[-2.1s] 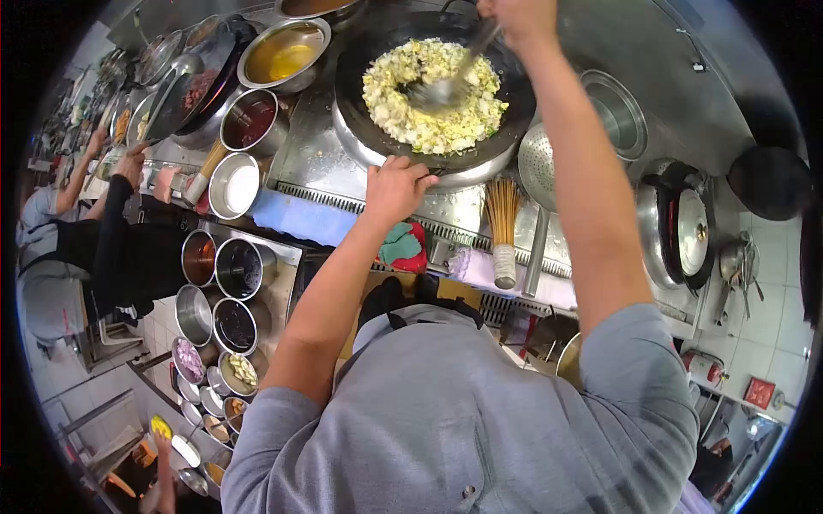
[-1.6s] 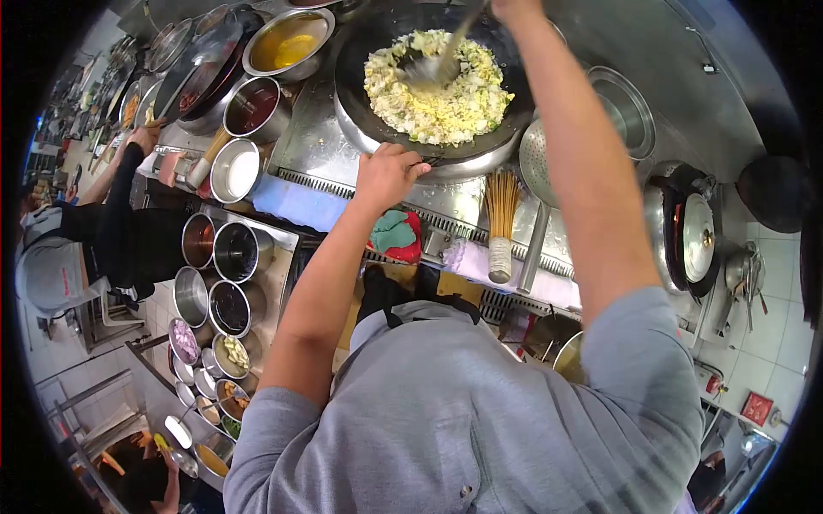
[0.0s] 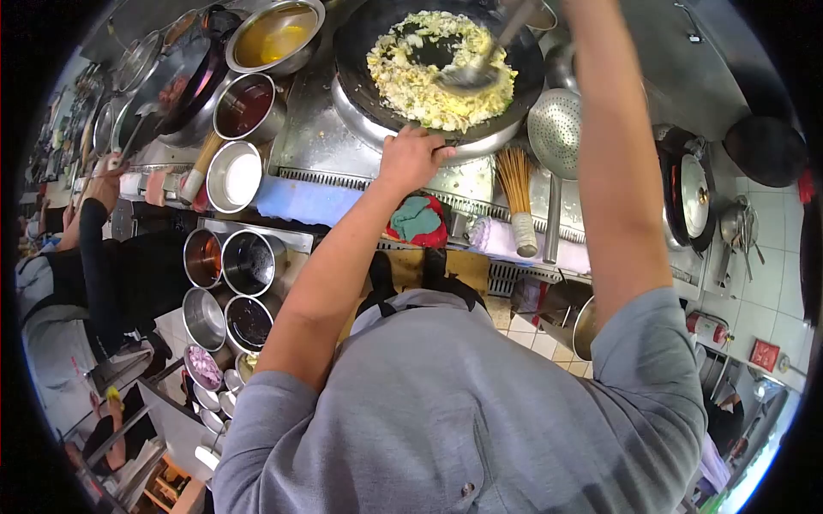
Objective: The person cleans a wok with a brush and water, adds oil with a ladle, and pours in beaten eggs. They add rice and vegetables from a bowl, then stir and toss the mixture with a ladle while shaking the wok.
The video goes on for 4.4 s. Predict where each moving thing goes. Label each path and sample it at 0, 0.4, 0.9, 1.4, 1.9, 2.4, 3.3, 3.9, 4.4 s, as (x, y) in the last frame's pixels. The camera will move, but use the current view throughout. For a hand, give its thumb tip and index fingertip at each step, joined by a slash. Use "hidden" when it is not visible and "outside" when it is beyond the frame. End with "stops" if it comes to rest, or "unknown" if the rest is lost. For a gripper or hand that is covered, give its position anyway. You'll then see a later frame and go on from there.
metal ladle with wooden handle: (502, 41) (476, 59) (460, 9) outside (543, 47) (548, 78) (470, 19) (503, 21) (505, 108)
right hand: outside outside/(581, 9) outside outside outside (602, 14)/(605, 49) outside outside (622, 108)/(606, 132)

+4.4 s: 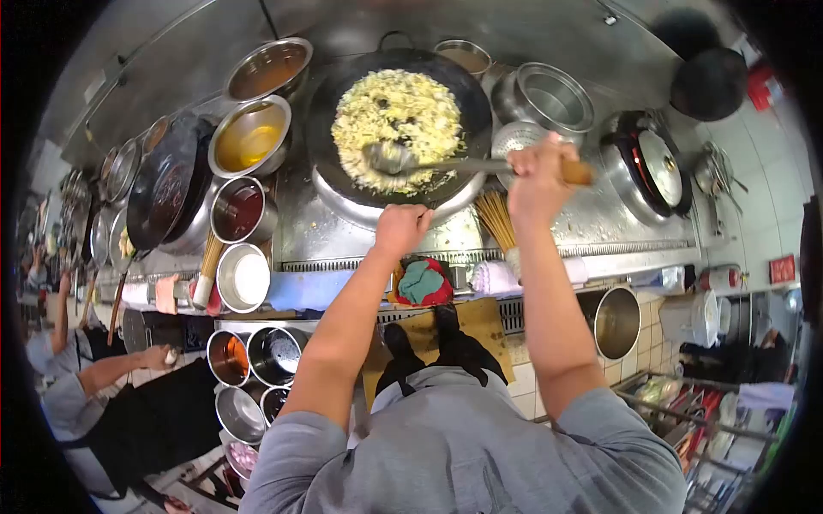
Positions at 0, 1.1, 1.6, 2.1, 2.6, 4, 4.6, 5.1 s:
black wok: (400, 128) (403, 163) (401, 145) (393, 157) (391, 129) (396, 133) (390, 141) (397, 133)
metal ladle with wooden handle: (469, 164) (506, 173) (456, 168) (444, 121) (438, 88) (415, 73) (408, 146) (415, 77)
left hand: (437, 220)/(428, 224) (461, 248)/(442, 257) (454, 246)/(440, 252) (459, 253)/(445, 258) (430, 213)/(420, 213) stops
right hand: (562, 128)/(556, 154) (582, 85)/(586, 121) (550, 113)/(549, 140) (524, 54)/(530, 79) (499, 0)/(502, 21) outside (426, 75)/(444, 97) outside/(458, 6)

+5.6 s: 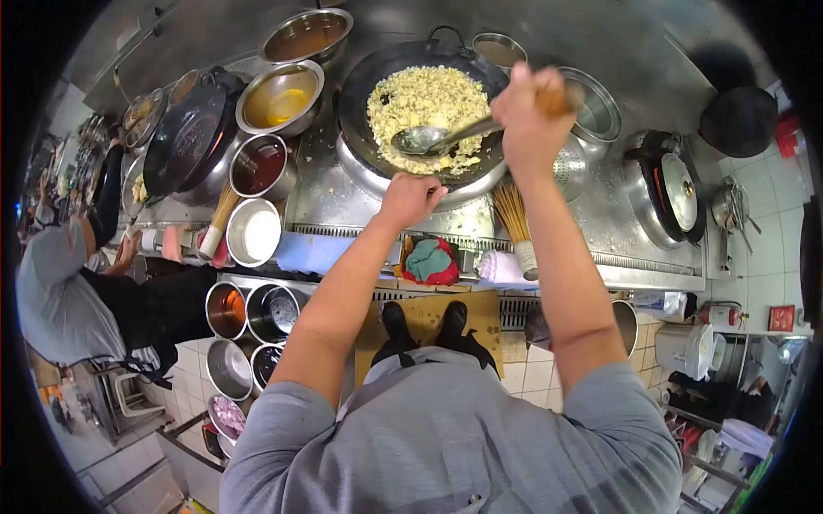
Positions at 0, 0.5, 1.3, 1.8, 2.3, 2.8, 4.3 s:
black wok: (427, 113) (425, 178) (428, 193) (423, 127) (428, 117) (432, 120) (427, 114)
metal ladle with wooden handle: (476, 128) (553, 213) (530, 225) (458, 210) (465, 172) (466, 158) (465, 168)
green cloth: (427, 260) (427, 260) (427, 260) (427, 260) (427, 260) (442, 260) (414, 185)
left hand: (447, 191)/(435, 194) (466, 255)/(455, 254) (477, 281)/(458, 281) (460, 219)/(446, 222) (441, 192)/(436, 191) (443, 270)/(436, 235) (424, 174)/(424, 178)
right hand: (524, 61)/(528, 88) (665, 158)/(664, 191) (616, 194)/(604, 218) (503, 258)/(490, 255) (497, 238)/(500, 201) (498, 193)/(489, 184) (517, 231)/(511, 196)

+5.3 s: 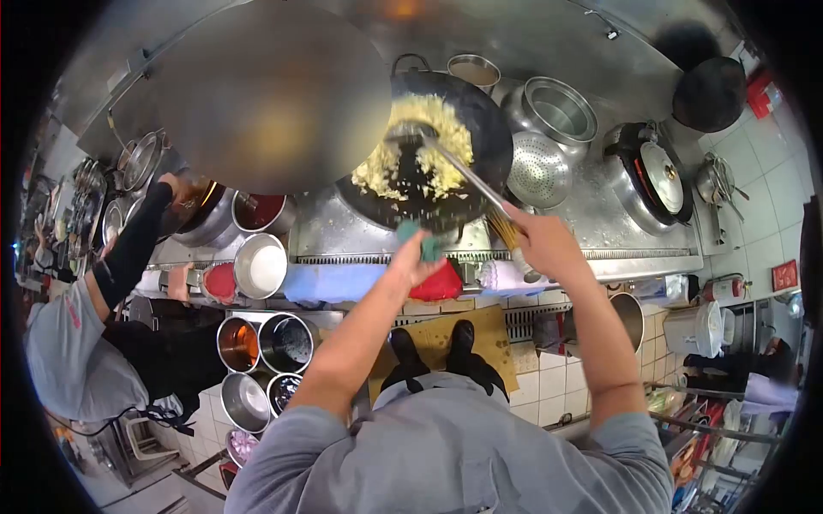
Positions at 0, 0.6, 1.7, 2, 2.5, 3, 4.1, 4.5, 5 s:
black wok: (424, 152) (420, 158) (425, 136) (434, 132) (429, 131) (420, 136) (421, 156) (422, 161) (432, 197)
metal ladle with wooden handle: (465, 173) (471, 204) (457, 109) (455, 91) (445, 90) (434, 100) (475, 142) (473, 158) (502, 178)
green cloth: (419, 239) (426, 230) (441, 273) (435, 277) (435, 277) (435, 277) (435, 277) hidden hidden
left hand: (429, 236)/(433, 239) (432, 226)/(438, 231) (448, 288)/(436, 254) (446, 206)/(436, 205) (445, 209)/(436, 211) (447, 206)/(435, 212) (459, 260)/(449, 265) (463, 263)/(455, 263) (478, 288)/(466, 290)
right hand: (530, 240)/(515, 210) (548, 264)/(533, 234) (473, 17)/(485, 35) (449, 6)/(461, 21) (423, 16)/(437, 28) (437, 4)/(452, 21) (544, 89)/(547, 105) (537, 115)/(544, 133) (566, 137)/(573, 155)

